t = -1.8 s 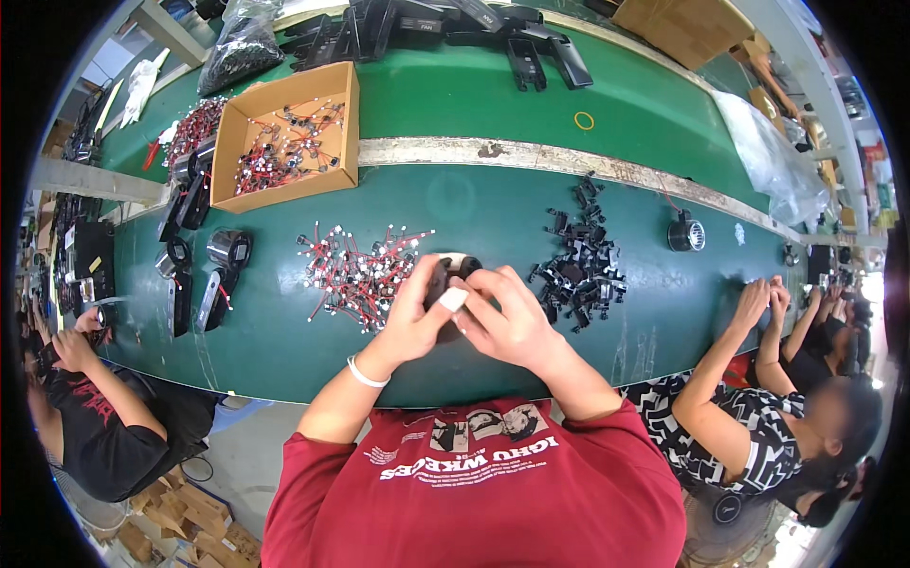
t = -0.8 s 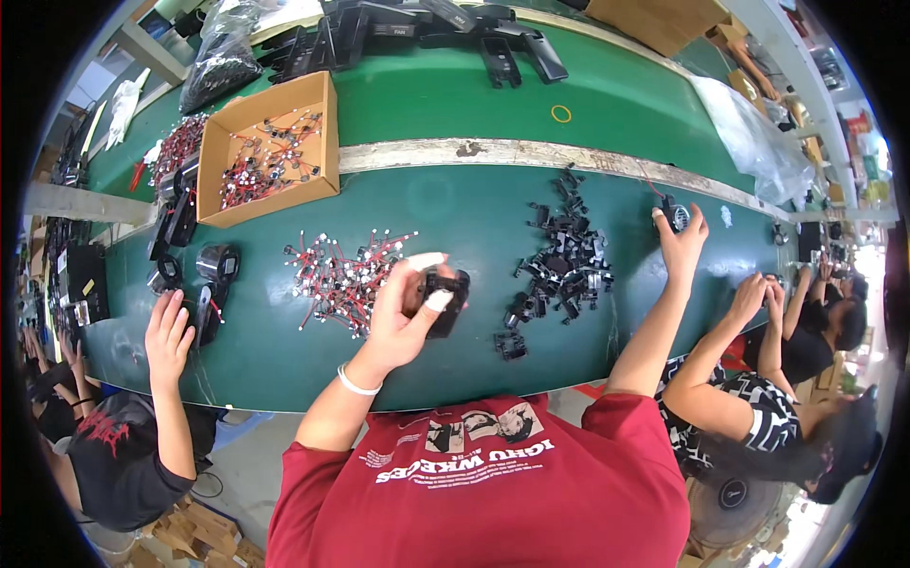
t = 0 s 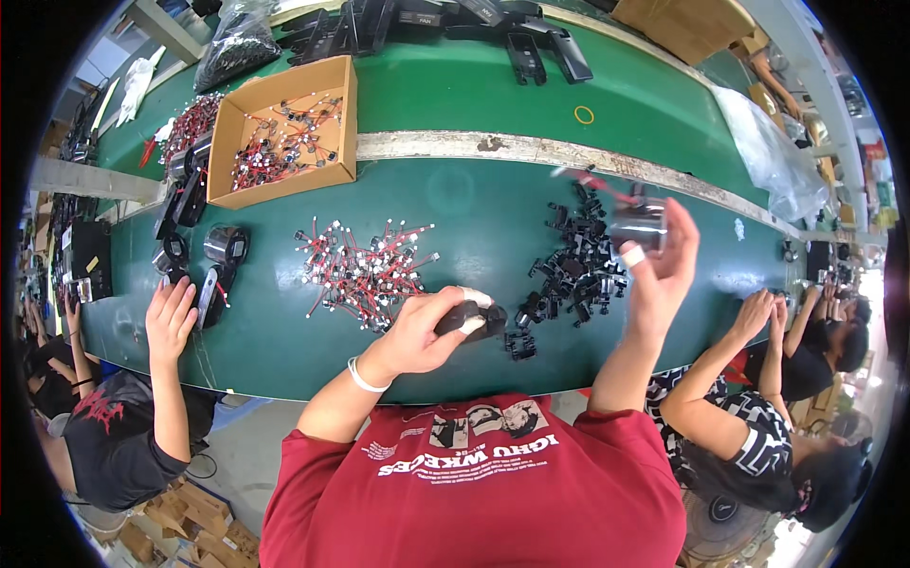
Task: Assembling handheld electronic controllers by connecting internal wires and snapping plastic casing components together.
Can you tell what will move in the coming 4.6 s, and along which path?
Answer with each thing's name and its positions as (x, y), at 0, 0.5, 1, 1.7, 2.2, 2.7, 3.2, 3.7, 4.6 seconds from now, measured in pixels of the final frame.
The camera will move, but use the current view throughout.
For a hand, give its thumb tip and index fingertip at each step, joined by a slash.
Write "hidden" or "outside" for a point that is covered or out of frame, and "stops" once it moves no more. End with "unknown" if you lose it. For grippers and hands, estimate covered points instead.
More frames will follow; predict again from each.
black plastic handle casing: (472, 321) (469, 309) (467, 316) (435, 297) (437, 296) (433, 293) (437, 295) (454, 301) (454, 294)
round black head with red wire: (640, 226) (529, 277) (513, 274) (442, 220) (444, 217) (437, 211) (441, 209) (463, 217) (459, 221)
small black plastic clip: hidden hidden hidden hidden (489, 275) (474, 270) (478, 247) (498, 262) (459, 261)
left hand: (473, 324)/(482, 301) (479, 311)/(478, 289) (486, 315)/(479, 304) (404, 252)/(448, 262) (409, 251)/(449, 265) (405, 249)/(446, 258) (425, 263)/(450, 258) (455, 283)/(466, 261) (449, 286)/(447, 262)
right hand: (626, 245)/(670, 201) (533, 319)/(520, 236) (491, 288)/(493, 233) (540, 327)/(526, 314) (500, 279)/(506, 274) (481, 284)/(485, 260) (495, 268)/(489, 255) (504, 270)/(510, 262) (477, 287)/(483, 267)

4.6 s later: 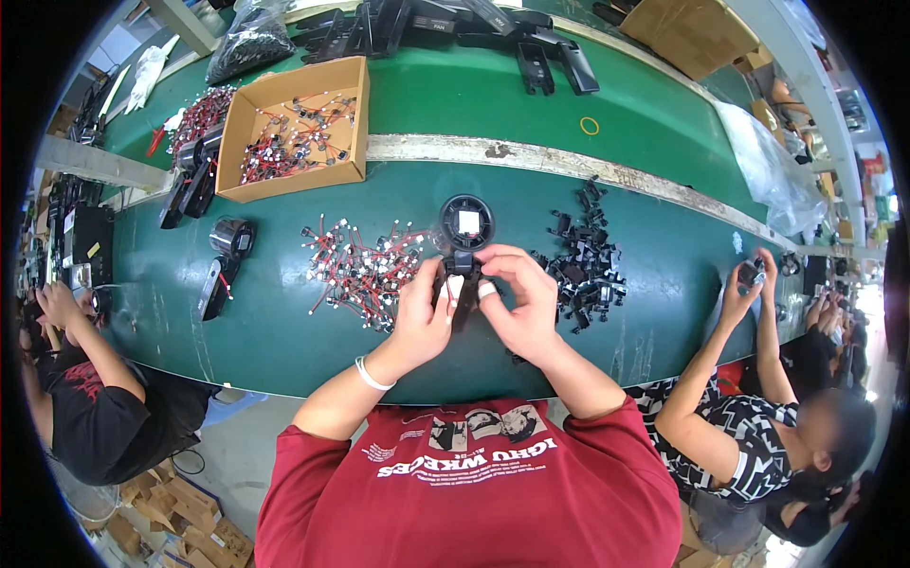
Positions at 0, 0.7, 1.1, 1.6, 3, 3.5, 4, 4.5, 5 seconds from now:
black plastic handle casing: (458, 295) (480, 311) (489, 339) (165, 314) (174, 287) stops
round black head with red wire: (466, 223) (526, 304) (512, 309) (158, 262) (186, 242) stops
black plastic handle casing: hidden hidden hidden (498, 44) (323, 270) (378, 276) (414, 284) (419, 285) (443, 317)
red wire with white connector: hidden hidden hidden hidden hidden (447, 269) (437, 290) (441, 291) (448, 305)
left hand: (452, 288)/(451, 264) (496, 331)/(498, 303) (487, 355)/(490, 324) (179, 304)/(160, 295) (279, 230)/(323, 204) (353, 240)/(385, 216) (448, 294)/(427, 247) (449, 296)/(427, 251) (407, 279)/(461, 265)
right hand: (481, 289)/(487, 270) (536, 355)/(527, 297) (543, 316)/(519, 279) (484, 57)/(498, 31) (472, 298)/(475, 281) (468, 271)/(473, 263) (453, 323)/(450, 305) (468, 315)/(465, 300) (464, 318)/(455, 306)

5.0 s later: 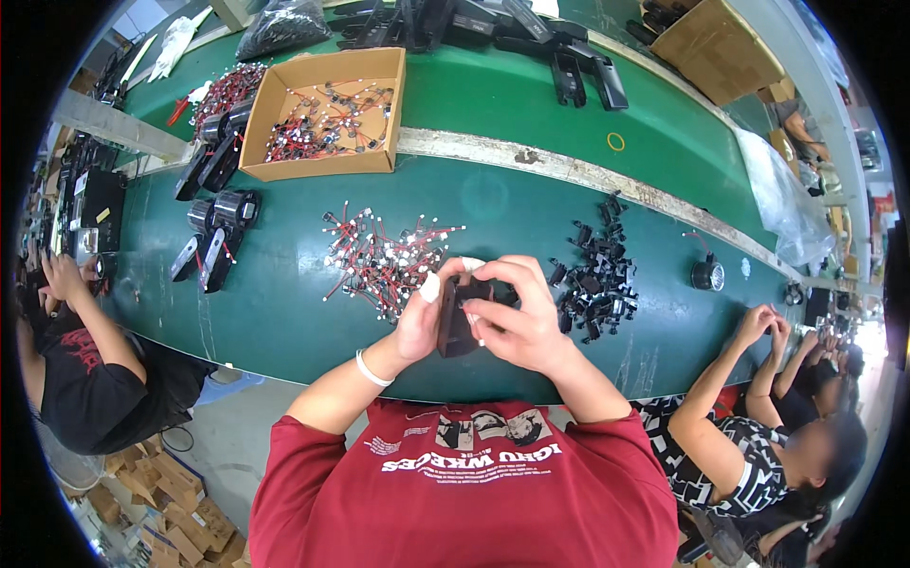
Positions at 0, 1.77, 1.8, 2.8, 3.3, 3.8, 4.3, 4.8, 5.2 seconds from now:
black plastic handle casing: (461, 315) (457, 320) (458, 320) (460, 302) (462, 300) (443, 310) (466, 327) (480, 346) (472, 343)
round black head with red wire: (707, 274) (707, 274) (707, 274) (707, 274) (707, 274) (707, 274) (710, 272) (711, 260) (629, 245)
left hand: (429, 274)/(482, 265) (452, 294)/(487, 271) (452, 294)/(487, 270) (469, 325)/(475, 267) (470, 309)/(472, 280) (447, 307)/(459, 287) (469, 335)/(486, 306) (472, 355)/(504, 325) (477, 351)/(499, 325)
right hand: (481, 318)/(474, 305) (483, 312)/(474, 296) (483, 312)/(474, 296) (481, 315)/(470, 301) (511, 323)/(518, 281) (679, 278)/(682, 271) (698, 263)/(728, 269) (698, 257)/(734, 253) (611, 260)/(658, 223)

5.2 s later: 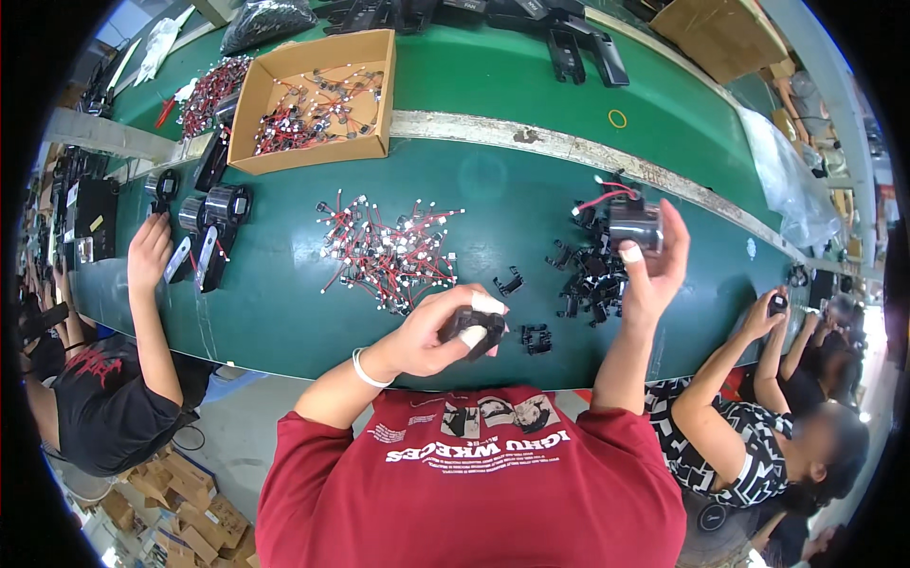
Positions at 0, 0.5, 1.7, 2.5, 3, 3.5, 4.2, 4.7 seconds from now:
black plastic handle casing: (476, 331) (479, 336) (483, 320) (486, 315) (483, 314) (495, 315) stops
round black head with red wire: (636, 226) (572, 233) (554, 235) (556, 236) hidden hidden (557, 236) (558, 236)
left hand: (481, 338)/(504, 311) (474, 343)/(506, 317) (486, 324)/(503, 285) (488, 319)/(505, 288) (488, 327)/(503, 269) (489, 345)/(510, 274) (486, 332)/(507, 278) (497, 333)/(504, 285)
right hand: (618, 242)/(665, 203) (554, 252)/(592, 202) (539, 254)/(571, 204) (540, 259)/(573, 205) unknown

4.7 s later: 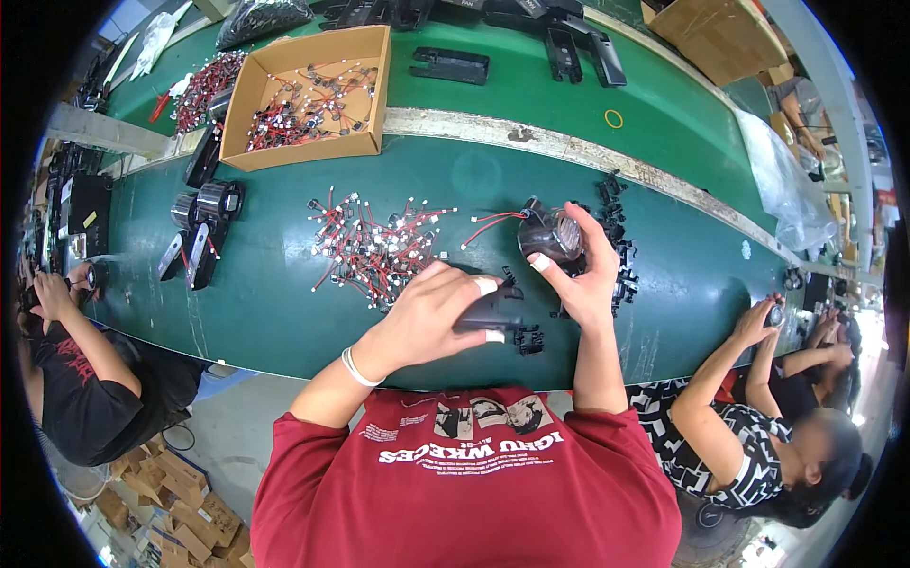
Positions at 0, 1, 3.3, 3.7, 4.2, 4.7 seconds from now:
black plastic handle casing: (488, 311) (477, 363) (484, 375) (485, 316) (475, 313) (465, 330)
round black head with red wire: (552, 236) (554, 236) (550, 237) (567, 236) (537, 278) (513, 265)
left hand: (489, 333)/(497, 285) (465, 373)/(453, 364) (490, 417)/(485, 398) (486, 321)/(485, 299) (491, 319)/(490, 294) (478, 311)/(482, 308)

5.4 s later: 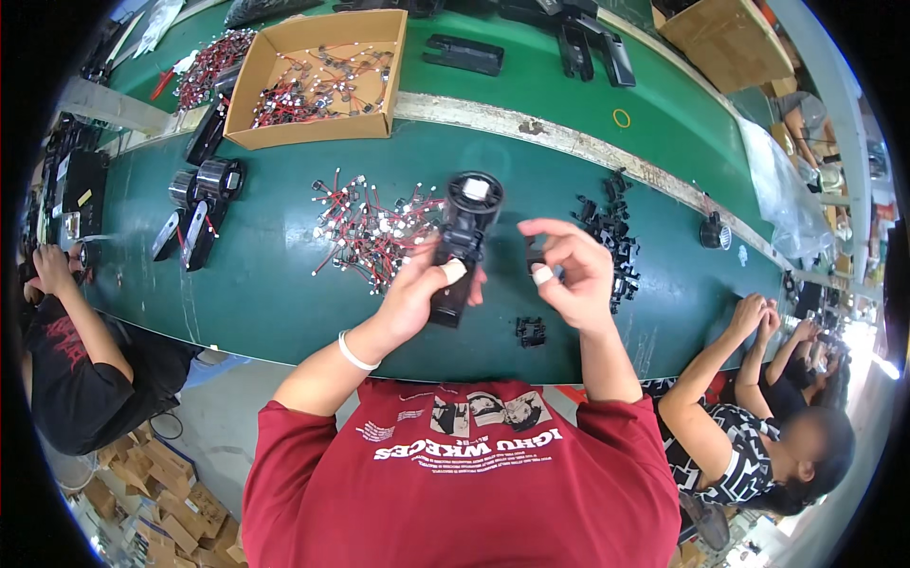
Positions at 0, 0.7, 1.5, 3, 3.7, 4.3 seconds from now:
black plastic handle casing: (452, 288) (461, 297) (460, 298) (466, 313) (464, 288) (411, 304)
round black head with red wire: (473, 199) (487, 217) (490, 225) (480, 253) (498, 225) (447, 254)
small black plastic clip: (536, 258) (478, 258) (480, 257) (483, 263) hidden hidden
left hand: (457, 269)/(474, 251) (452, 257)/(465, 265) (460, 246)/(480, 270) (451, 249)/(468, 290) (487, 291)/(491, 270) (426, 316)/(407, 280)
right hand: (529, 272)/(544, 272) (482, 281)/(482, 268) (496, 277)/(504, 257) (509, 266)/(501, 258) (533, 277)/(544, 244) (514, 290)/(515, 243)

